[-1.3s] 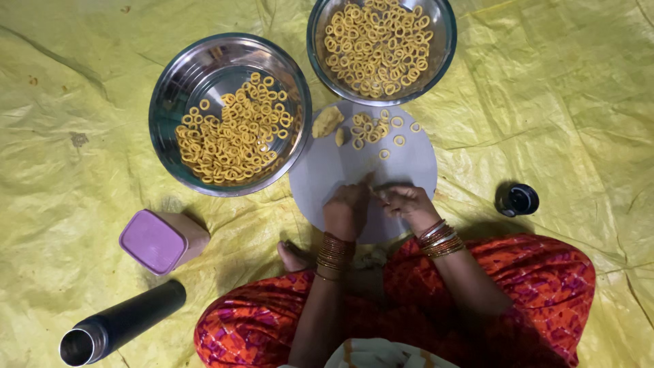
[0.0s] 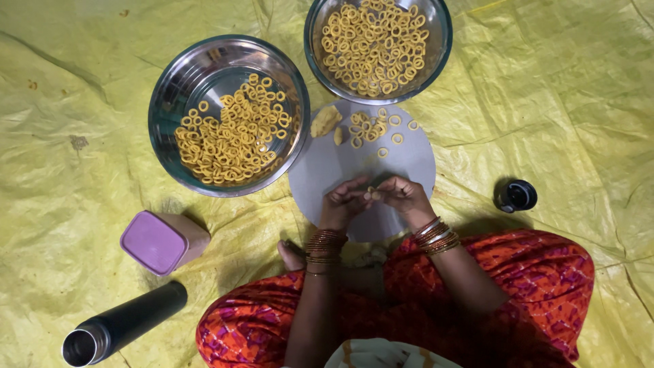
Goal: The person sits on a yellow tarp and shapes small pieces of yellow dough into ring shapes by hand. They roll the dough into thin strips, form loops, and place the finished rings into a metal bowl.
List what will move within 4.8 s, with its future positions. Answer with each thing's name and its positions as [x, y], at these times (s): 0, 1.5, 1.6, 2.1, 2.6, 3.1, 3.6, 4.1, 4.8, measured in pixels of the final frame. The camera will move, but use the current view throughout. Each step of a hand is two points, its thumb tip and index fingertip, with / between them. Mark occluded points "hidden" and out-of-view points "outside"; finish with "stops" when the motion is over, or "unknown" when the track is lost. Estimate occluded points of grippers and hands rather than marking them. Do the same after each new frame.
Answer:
small piece of yellow dough: [338, 136] [338, 136] [338, 136] [338, 136] [338, 136] [331, 141] [347, 149] [387, 193] hidden
yellow dough ring: [372, 192] [387, 175] [395, 157] [388, 142] stops
left hand: [366, 197]/[366, 180] [359, 188]/[353, 173] [356, 187]/[349, 171] [355, 192]/[351, 169] [350, 197]/[346, 183] [348, 210]/[346, 188] [344, 197]/[345, 172] [346, 177]/[348, 180] [408, 172]/[377, 144]
right hand: [379, 197]/[378, 191] [395, 174]/[388, 167] [403, 164]/[395, 155] [407, 170]/[402, 144] [389, 189]/[391, 170] [326, 164]/[334, 157] [349, 159]/[348, 148] [388, 206]/[387, 194] [433, 148]/[431, 139]

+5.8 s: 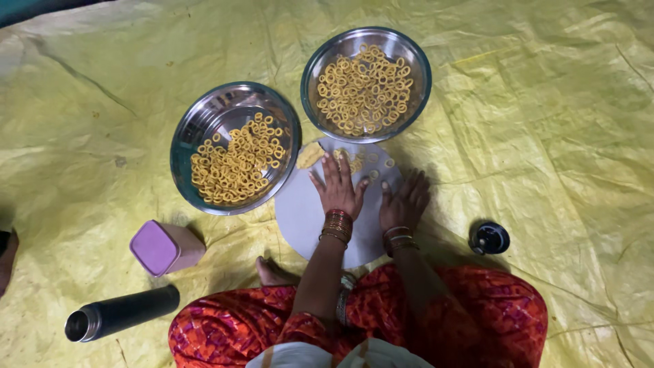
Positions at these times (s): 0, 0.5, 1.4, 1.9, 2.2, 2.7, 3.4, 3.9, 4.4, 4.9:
small piece of yellow dough: hidden hidden hidden hidden hidden hidden hidden hidden [345, 245] [345, 215]
left hand: [366, 180]/[341, 154] [372, 201]/[348, 170] [353, 206]/[328, 182] [362, 188]/[341, 162] [362, 250]/[345, 218] [345, 176]/[321, 151] [357, 250]/[340, 220] [346, 178]/[324, 151] [358, 257]/[326, 228] [343, 186]/[319, 163]

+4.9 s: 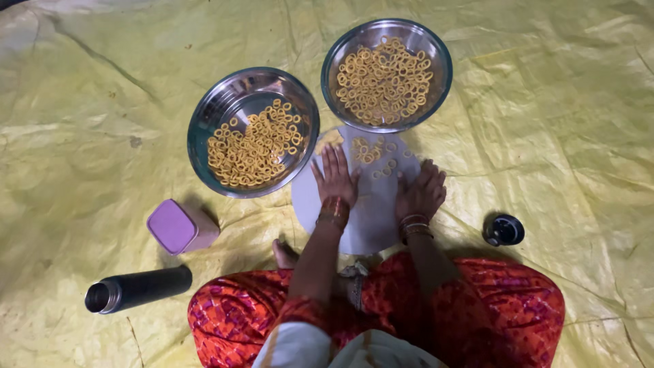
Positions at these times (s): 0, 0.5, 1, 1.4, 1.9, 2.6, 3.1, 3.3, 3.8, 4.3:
small piece of yellow dough: [359, 200] [356, 207] [353, 214] [348, 219] [341, 226] [340, 217] [341, 204] [346, 194] [332, 229] [345, 200]
left hand: [360, 170]/[337, 146] [368, 211]/[341, 181] [364, 215]/[337, 185] [371, 189]/[344, 161] [351, 245]/[329, 208] [344, 247]/[325, 206] [374, 220]/[365, 181] [386, 191]/[371, 157] [353, 258]/[350, 222] [392, 187]/[380, 157]

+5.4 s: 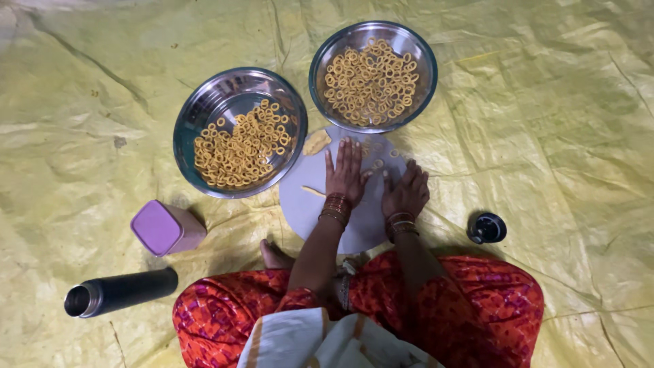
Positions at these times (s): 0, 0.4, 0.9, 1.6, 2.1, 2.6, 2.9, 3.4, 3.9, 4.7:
small piece of yellow dough: [326, 195] [326, 220] [329, 215] [328, 228] [334, 223] [337, 209] stops
yellow dough ring: [393, 153] [393, 153] [393, 153] [393, 153] [393, 153] [393, 153] [393, 153] [393, 153] [391, 158] [363, 163]
left hand: [370, 174]/[356, 143] [358, 224]/[341, 189] [325, 179]/[311, 153] [330, 186]/[323, 156] [345, 222]/[330, 186] [343, 186]/[326, 158] [308, 196]/[295, 181] [316, 236]/[290, 196] [304, 208]/[295, 192] [317, 215]/[290, 186]
right hand: [386, 176]/[414, 161] [385, 174]/[413, 162] [385, 178]/[415, 165] [383, 179]/[412, 162] [384, 179]/[411, 162] [384, 179]/[412, 163] [384, 179]/[412, 163] [380, 180]/[408, 164] [384, 160]/[390, 157] [358, 169]/[358, 159]

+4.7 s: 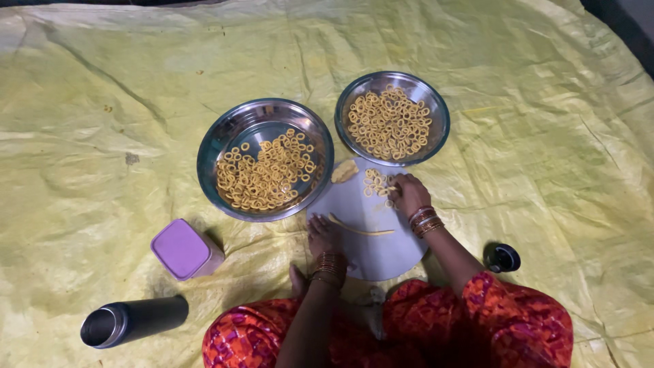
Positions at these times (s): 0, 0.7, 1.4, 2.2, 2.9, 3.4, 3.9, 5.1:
yellow dough ring: [399, 201] [399, 201] [399, 201] [399, 201] [399, 201] [399, 201] [399, 201] [410, 180]
yellow dough ring: [410, 195] [410, 195] [410, 195] [410, 195] [410, 195] [410, 195] [409, 181] hidden
left hand: [338, 239]/[317, 208] [349, 263]/[316, 217] stops
right hand: [392, 193]/[392, 183] [421, 164]/[424, 162] [390, 191]/[394, 187] [411, 161]/[416, 154] [401, 184]/[401, 182] [409, 185]/[408, 181] [407, 189]/[405, 185] [410, 178]/[412, 164]

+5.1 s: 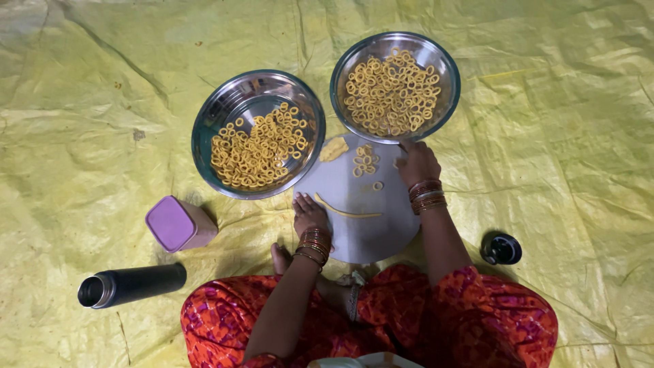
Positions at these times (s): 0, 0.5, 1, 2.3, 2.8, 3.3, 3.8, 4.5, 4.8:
yellow dough ring: [399, 163] [402, 137] hidden hidden hidden hidden hidden hidden hidden
small bunch of yellow dough rings: [365, 160] [365, 160] [365, 160] [365, 160] [365, 160] [365, 162] [363, 168] [362, 172] [359, 176]
left hand: [332, 251]/[302, 193] [331, 249]/[302, 192] [329, 245]/[302, 193] [317, 212]/[304, 193] [315, 210]/[303, 192] [319, 215]/[304, 193] [324, 226]/[304, 191] [324, 225]/[304, 194] [331, 246]/[305, 192]
right hand: [398, 160]/[401, 144] [408, 136]/[410, 126] [377, 177]/[380, 177] [381, 143]/[382, 138] [381, 144]/[390, 125] [360, 172]/[370, 153] [367, 173]/[367, 165] [373, 154]/[375, 137] [354, 188]/[356, 164]

